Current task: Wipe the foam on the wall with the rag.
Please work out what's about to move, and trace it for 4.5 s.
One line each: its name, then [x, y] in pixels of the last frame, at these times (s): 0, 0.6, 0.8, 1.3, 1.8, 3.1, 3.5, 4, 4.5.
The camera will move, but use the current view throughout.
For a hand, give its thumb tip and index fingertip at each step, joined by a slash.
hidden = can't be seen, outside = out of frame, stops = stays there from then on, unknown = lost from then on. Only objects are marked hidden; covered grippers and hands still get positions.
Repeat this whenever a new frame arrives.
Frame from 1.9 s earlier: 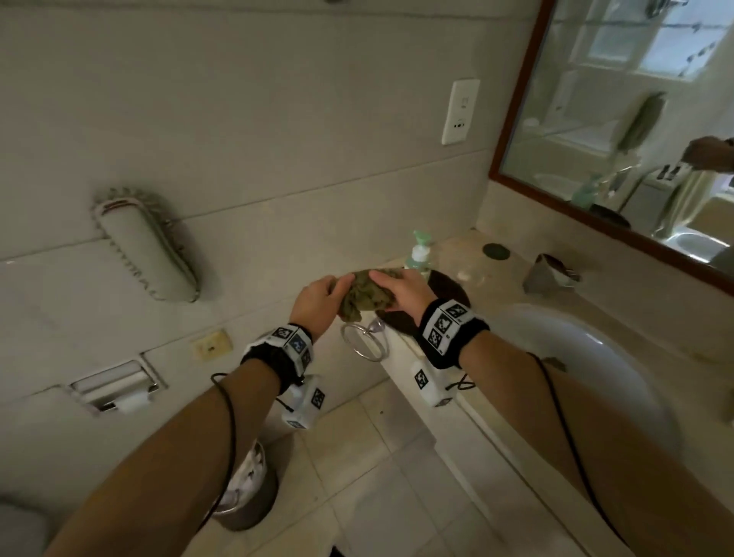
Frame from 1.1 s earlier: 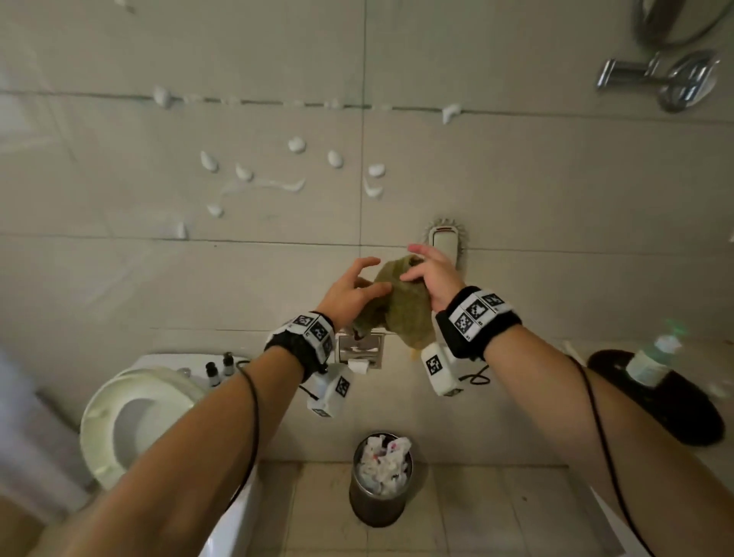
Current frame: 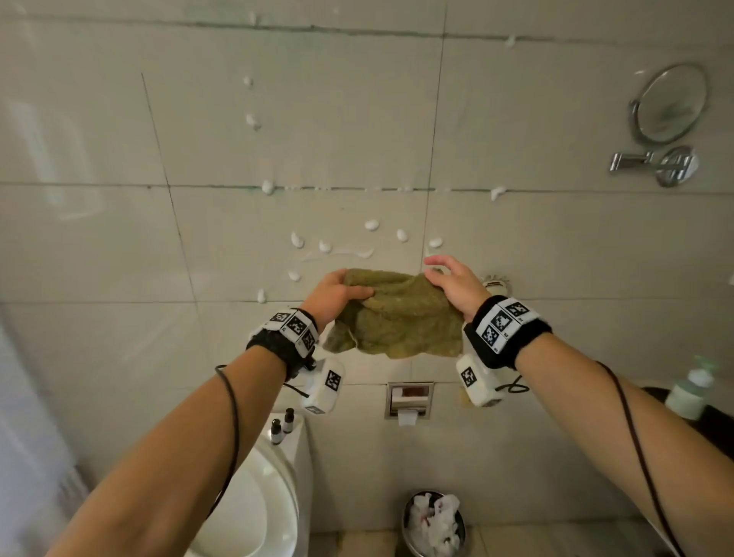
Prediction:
olive green rag: [397, 314] [411, 309] [425, 313] [442, 299] [438, 301] [441, 266] [449, 246] [482, 183] [544, 89]
left hand: [372, 290]/[371, 280] [385, 283]/[364, 255] [397, 285]/[402, 274] [422, 290]/[422, 295] [440, 285]/[441, 288] [431, 261]/[443, 230] [434, 217]/[415, 199] [429, 142]/[410, 123] [472, 94]/[453, 68]
right hand: [424, 269]/[420, 262] [436, 302]/[430, 285] [449, 301]/[446, 298] [457, 272]/[454, 276] [456, 271]/[455, 259] [452, 240]/[437, 242] [473, 218]/[451, 222] [494, 164]/[483, 165] [556, 69]/[545, 72]

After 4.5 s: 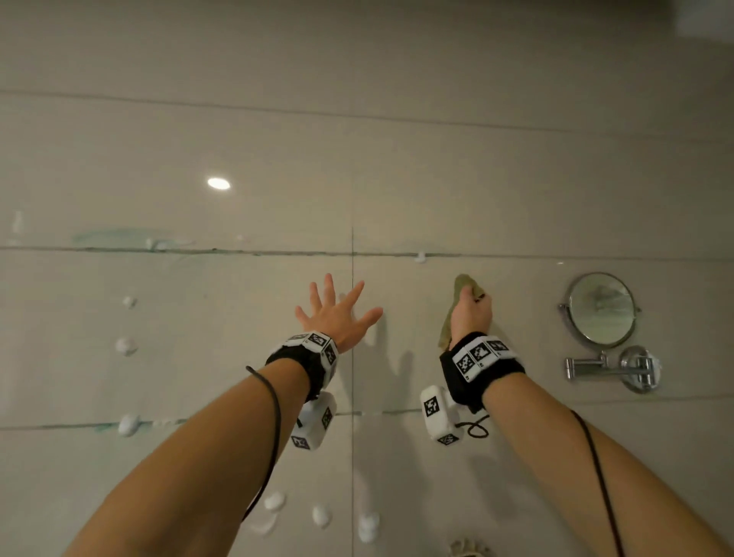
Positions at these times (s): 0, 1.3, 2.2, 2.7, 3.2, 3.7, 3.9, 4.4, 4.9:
olive green rag: [461, 301] [460, 274] [383, 266] [365, 253] [342, 278] [322, 280] [328, 254] [279, 287] [225, 286]
left hand: [380, 310]/[361, 282] [375, 304]/[360, 263] [341, 306]/[323, 262] [281, 315]/[267, 268] [249, 318]/[236, 271] [248, 317]/[231, 270] [241, 318]/[226, 270] [205, 317]/[191, 268] [172, 320]/[159, 275]
right hand: [467, 283]/[458, 285] [434, 264]/[446, 242] [353, 267]/[353, 243] [335, 247]/[342, 222] [310, 273]/[321, 248] [285, 279]/[292, 253] [295, 247]/[305, 224] [246, 288]/[251, 261] [188, 288]/[197, 260]

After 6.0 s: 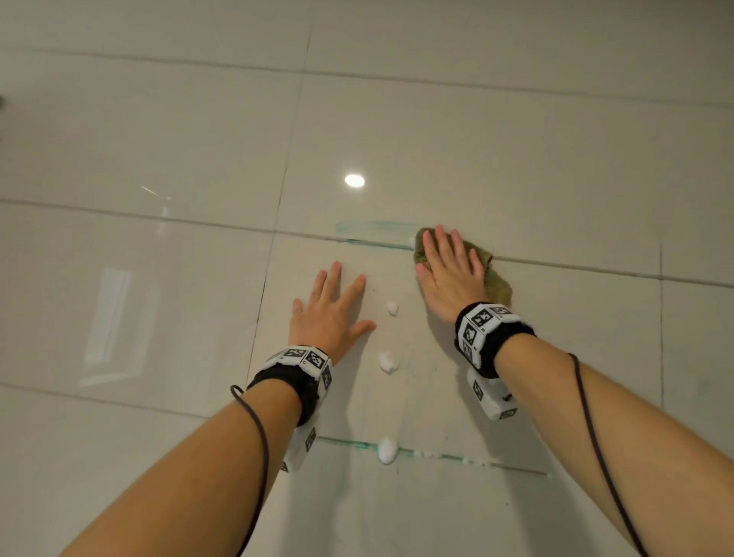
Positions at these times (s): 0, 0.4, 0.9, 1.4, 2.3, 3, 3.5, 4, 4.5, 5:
olive green rag: [463, 266] [473, 262] [464, 268] [437, 280] [421, 255] [419, 319] [379, 277] [288, 359] [294, 317] [384, 305]
left hand: [372, 320]/[360, 273] [367, 320]/[354, 272] [360, 322]/[345, 272] [354, 322]/[338, 271] [338, 332]/[321, 286] [324, 360]/[318, 308] [268, 384]/[221, 325] [213, 396]/[206, 337] [207, 402]/[208, 342] [272, 397]/[276, 334]
right hand: [421, 264]/[427, 234] [432, 253]/[442, 224] [425, 262]/[430, 232] [397, 284]/[396, 250] [380, 259]/[380, 227] [378, 331]/[377, 298] [340, 282]/[342, 249] [261, 394]/[250, 371] [259, 339]/[250, 309] [355, 325]/[341, 296]

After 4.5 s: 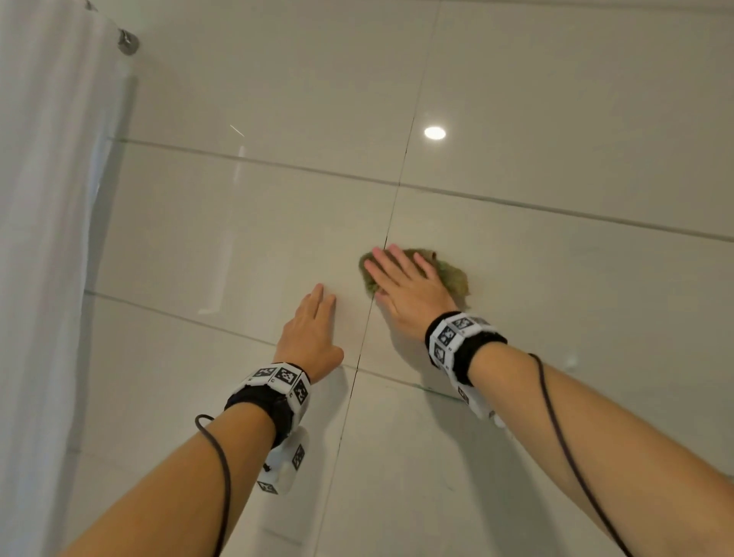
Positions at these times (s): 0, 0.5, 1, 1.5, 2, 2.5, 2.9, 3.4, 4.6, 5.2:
olive green rag: [414, 274] [513, 271] [544, 367] [574, 338] [641, 282] [654, 366] outside outside outside outside
left hand: [331, 347]/[329, 291] [392, 350]/[396, 289] [429, 354]/[453, 294] [462, 341]/[484, 286] [482, 343]/[512, 290] [509, 347]/[528, 291] [574, 353]/[584, 296] [659, 376]/[676, 325] outside outside
right hand: [380, 293]/[369, 262] [480, 288]/[463, 257] [534, 403]/[505, 379] [547, 370]/[523, 334] [612, 289]/[592, 255] [623, 383]/[593, 348] [711, 330]/[692, 278] outside/[714, 329] outside outside

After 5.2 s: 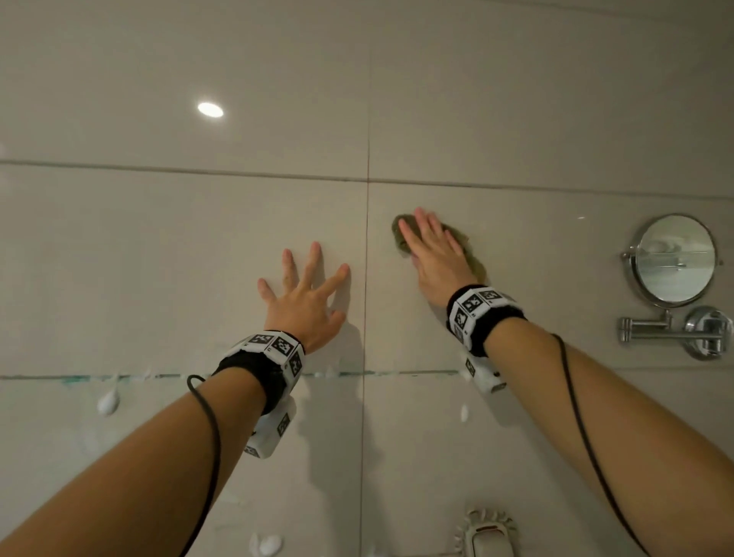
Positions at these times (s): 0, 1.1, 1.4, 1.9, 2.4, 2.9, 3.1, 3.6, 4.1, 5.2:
olive green rag: [438, 246] [488, 357] [524, 302] [535, 381] [481, 392] [399, 395] [376, 395] [346, 395] [309, 395] [163, 395]
left hand: [340, 308]/[346, 264] [406, 343]/[422, 291] [403, 351]/[424, 292] [401, 357]/[423, 299] [326, 369]/[359, 307] [249, 381]/[286, 317] [242, 382]/[274, 320] [225, 383]/[266, 324] [147, 389]/[188, 315] outside/[36, 333]
right hand: [420, 255]/[405, 219] [477, 376]/[450, 343] [514, 307]/[501, 283] [498, 379]/[519, 347] [440, 389]/[475, 359] [354, 393]/[396, 360] [332, 393]/[375, 360] [303, 393]/[346, 360] [266, 394]/[313, 360] [118, 399]/[167, 358]

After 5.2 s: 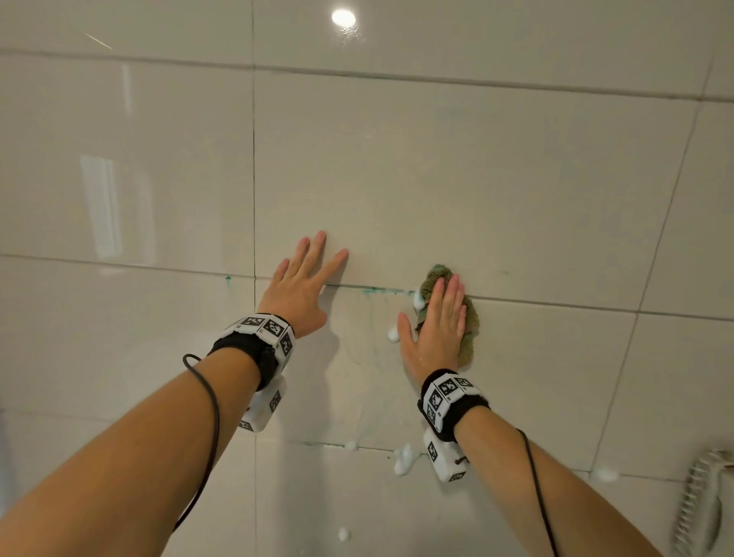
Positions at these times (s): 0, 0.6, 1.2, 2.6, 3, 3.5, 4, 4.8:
olive green rag: [447, 314] [399, 307] [334, 296] [362, 347] [325, 402] [362, 428] [420, 422] [397, 366]
left hand: [306, 309]/[342, 248] [270, 314]/[301, 253] [244, 341]/[270, 277] [269, 399]/[295, 336] [258, 426]/[285, 362] [267, 434]/[292, 372] [308, 443]/[332, 380] [318, 432]/[338, 368]
right hand: [405, 313]/[445, 281] [354, 313]/[391, 273] [304, 324]/[299, 275] [353, 370]/[329, 357] [320, 439]/[296, 426] [360, 471]/[335, 454] [422, 463]/[398, 451] [382, 391]/[366, 383]

